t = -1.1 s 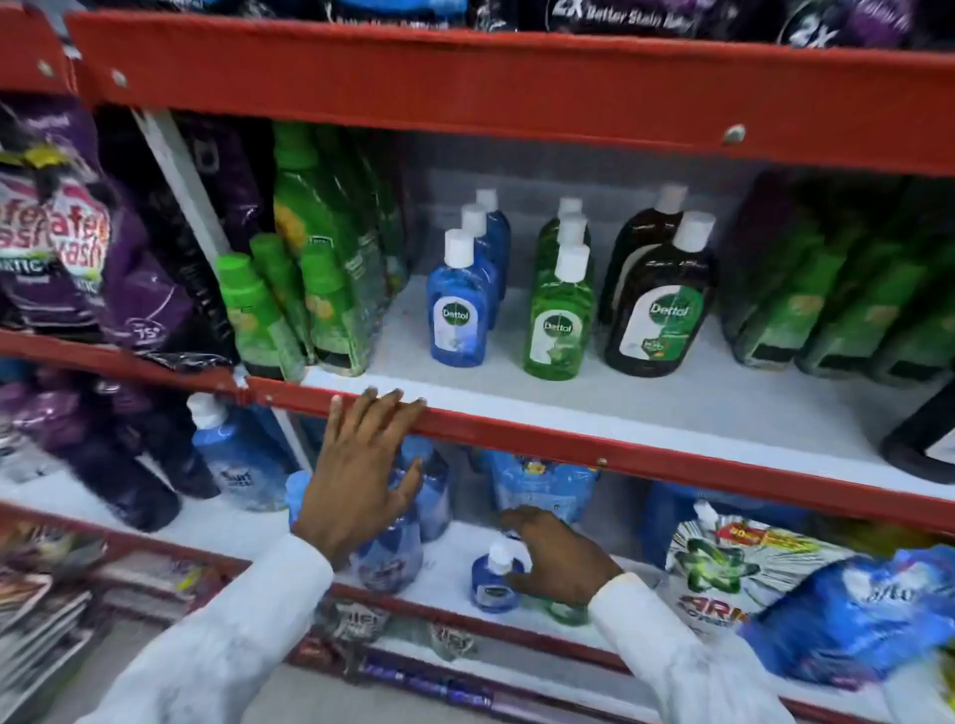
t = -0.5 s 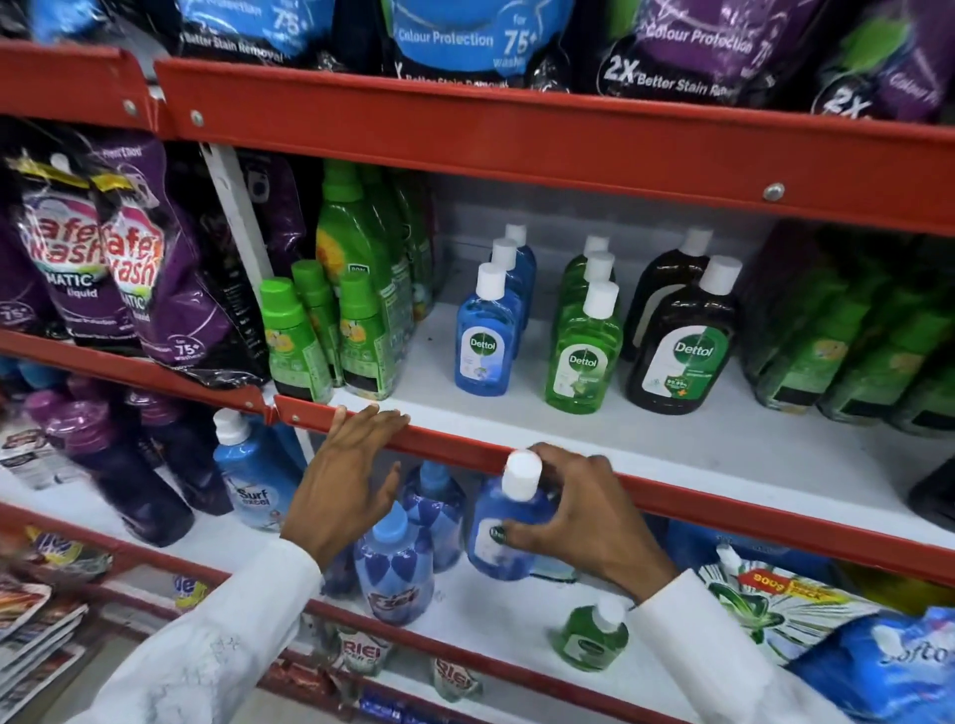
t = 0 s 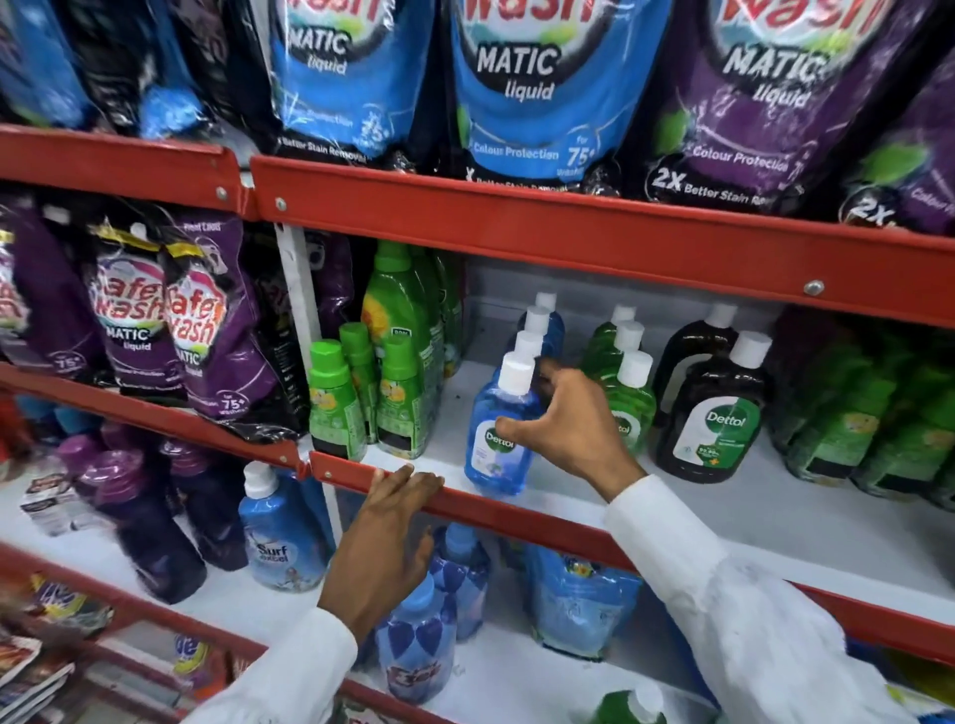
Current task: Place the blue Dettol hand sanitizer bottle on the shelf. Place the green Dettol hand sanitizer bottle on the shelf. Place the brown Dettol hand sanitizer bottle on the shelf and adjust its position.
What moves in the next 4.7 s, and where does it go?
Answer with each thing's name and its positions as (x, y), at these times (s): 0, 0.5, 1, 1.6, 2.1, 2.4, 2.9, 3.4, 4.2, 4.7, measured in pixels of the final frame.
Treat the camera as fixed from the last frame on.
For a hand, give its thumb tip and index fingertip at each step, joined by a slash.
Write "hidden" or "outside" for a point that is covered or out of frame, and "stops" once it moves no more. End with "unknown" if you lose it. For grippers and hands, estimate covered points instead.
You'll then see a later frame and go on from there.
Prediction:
green Dettol bottle: (630, 709) (630, 709) (630, 709) (654, 661) (640, 466) (626, 465) stops
brown Dettol bottle: outside outside outside outside outside outside outside outside (816, 488) (784, 486)
left hand: (426, 534)/(442, 478) (460, 548)/(466, 492) (545, 572)/(558, 514) (543, 584)/(565, 514) (542, 589)/(570, 518) (537, 589)/(567, 519) (636, 613)/(648, 546) (681, 612)/(678, 551) (668, 605)/(688, 552) (702, 559)/(688, 498)
right hand: (497, 428)/(509, 389) (505, 436)/(514, 388) (646, 670)/(635, 624) (657, 687)/(653, 620) (635, 459)/(656, 418) (617, 457)/(630, 395) (742, 497)/(791, 448) outside (695, 489)/(805, 485) (745, 534)/(781, 490)

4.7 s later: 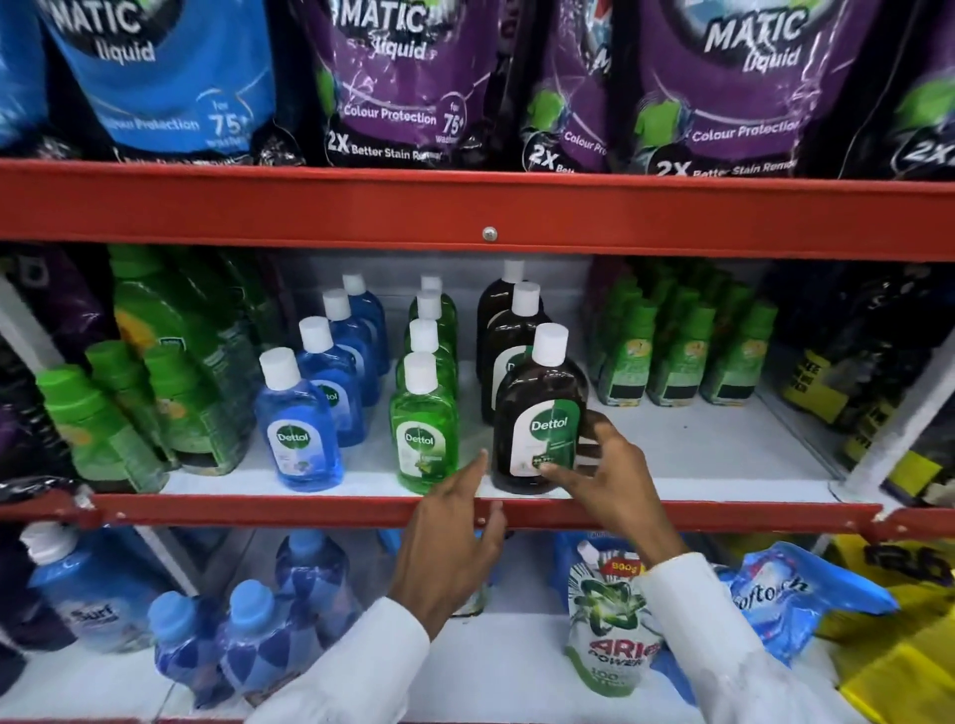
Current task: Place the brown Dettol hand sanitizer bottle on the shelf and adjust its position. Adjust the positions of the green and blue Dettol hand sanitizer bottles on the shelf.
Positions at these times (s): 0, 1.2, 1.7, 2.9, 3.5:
left hand: (498, 501)/(486, 448) (504, 468)/(495, 441) (400, 471)/(390, 437) (379, 472)/(372, 441) (299, 464)/(287, 435)
right hand: (538, 468)/(569, 420) (545, 473)/(561, 431) (497, 478)/(503, 448) (450, 462)/(470, 432) (324, 460)/(331, 435)

